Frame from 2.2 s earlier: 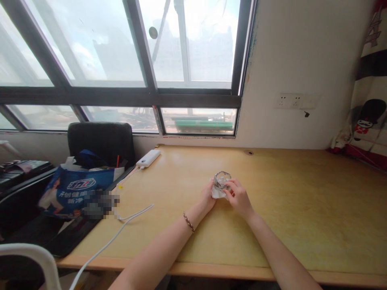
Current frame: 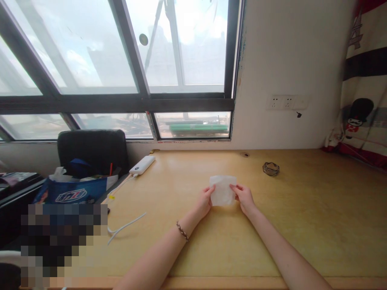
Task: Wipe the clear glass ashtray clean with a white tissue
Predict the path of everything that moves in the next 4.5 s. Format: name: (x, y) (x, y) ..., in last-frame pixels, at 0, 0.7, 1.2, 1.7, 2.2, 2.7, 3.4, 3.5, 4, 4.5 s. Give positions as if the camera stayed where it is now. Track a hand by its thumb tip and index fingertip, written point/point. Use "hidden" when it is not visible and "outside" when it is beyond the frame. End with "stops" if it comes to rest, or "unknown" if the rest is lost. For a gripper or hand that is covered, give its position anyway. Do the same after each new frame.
white tissue: (223, 190) (230, 191) (228, 201) (226, 191) (226, 193) (230, 195) (231, 205) (233, 204) (220, 188) (228, 195)
left hand: (216, 186)/(221, 186) (215, 186)/(218, 190) (223, 195)/(226, 195) (218, 189)/(219, 188) (215, 191)/(217, 188) (217, 197)/(221, 197) (226, 202)/(232, 211) (227, 203)/(232, 213) (222, 194)/(223, 191) (227, 203)/(231, 201)
right hand: (231, 187)/(229, 186) (238, 184)/(235, 186) (239, 182)/(232, 186) (234, 189)/(231, 188) (237, 192)/(235, 191) (236, 189)/(237, 188) (233, 191)/(232, 183) (235, 189)/(234, 182) (244, 179)/(234, 176) (237, 190)/(223, 194)

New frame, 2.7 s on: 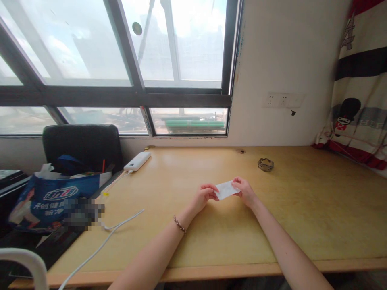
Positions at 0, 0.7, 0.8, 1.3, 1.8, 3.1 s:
white tissue: (227, 190) (228, 200) (229, 199) (217, 183) (225, 190) (228, 185)
left hand: (214, 192)/(218, 192) (224, 196)/(229, 205) (224, 197)/(229, 207) (220, 188)/(220, 186) (224, 198)/(228, 195) (211, 189)/(216, 190)
right hand: (233, 184)/(234, 183) (230, 186)/(228, 178) (231, 184)/(230, 177) (240, 174)/(231, 172) (234, 184)/(220, 189) (236, 178)/(235, 174)

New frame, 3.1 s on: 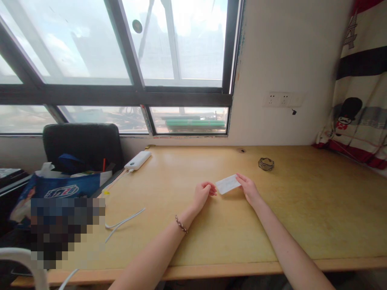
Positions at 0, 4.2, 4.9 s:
white tissue: (228, 184) (275, 186) (275, 186)
left hand: (211, 188)/(216, 189) (222, 189)/(225, 190) (219, 189)/(224, 192)
right hand: (237, 177)/(235, 173) (214, 186)/(218, 195) (209, 189)/(209, 198)

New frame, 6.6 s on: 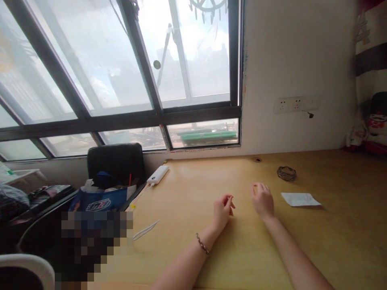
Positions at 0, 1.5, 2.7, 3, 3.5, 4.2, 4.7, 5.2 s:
clear glass ashtray: (287, 173) (287, 173) (226, 166) (191, 177) stops
white tissue: (301, 199) (243, 197) (230, 207) (225, 208) (221, 208) (223, 206) (188, 204) (184, 202)
left hand: (232, 198)/(235, 200) (284, 182)/(286, 183) (227, 174)/(229, 172) (193, 182)/(194, 178) (191, 183)/(193, 179) (238, 210)/(240, 197) (212, 205)/(206, 196) (211, 206)/(201, 205)
right hand: (251, 188)/(253, 188) (232, 206)/(231, 199) (231, 214)/(229, 209) (229, 215)/(228, 211) (228, 215)/(224, 209) (239, 210)/(230, 207) (246, 200)/(241, 200) (245, 201)/(241, 201)

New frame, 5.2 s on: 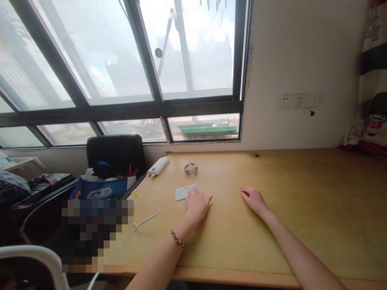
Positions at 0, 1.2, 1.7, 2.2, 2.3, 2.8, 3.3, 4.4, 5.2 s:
white tissue: (185, 192) (185, 192) (185, 192) (185, 192) (185, 192) (185, 192) (185, 192) (216, 182) (230, 188)
left hand: (211, 196)/(200, 195) (220, 191)/(221, 187) (234, 191)/(237, 198) (232, 190)/(236, 198) (232, 190)/(237, 198) (233, 191)/(238, 200) (233, 191)/(238, 200) (228, 188)/(228, 183) (224, 187)/(226, 183)
right hand: (243, 192)/(239, 192) (239, 187)/(235, 196) (234, 189)/(231, 203) (230, 191)/(229, 206) (230, 192)/(228, 205) (230, 193)/(229, 206) (230, 193)/(229, 206) (241, 183)/(239, 196) (235, 187)/(232, 190)

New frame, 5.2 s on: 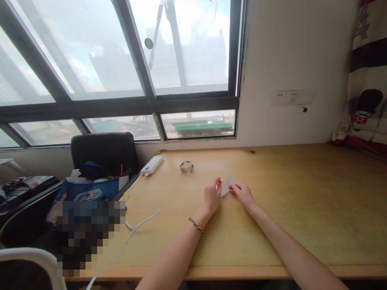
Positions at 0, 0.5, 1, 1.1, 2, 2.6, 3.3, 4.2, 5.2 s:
clear glass ashtray: (187, 167) (187, 167) (187, 168) (187, 167) (224, 174) (233, 180) (224, 183) (223, 183) (228, 185)
white tissue: (227, 185) (234, 184) (230, 193) (231, 193) (236, 180) (237, 185) (234, 189) (235, 190) (235, 192)
right hand: (231, 184)/(229, 188) (236, 182)/(236, 180) (234, 189)/(233, 186) (234, 189)/(233, 187) (245, 176)/(239, 175) (235, 183)/(233, 184) (231, 183)/(227, 191) (234, 182)/(233, 191) (233, 186)/(233, 189)

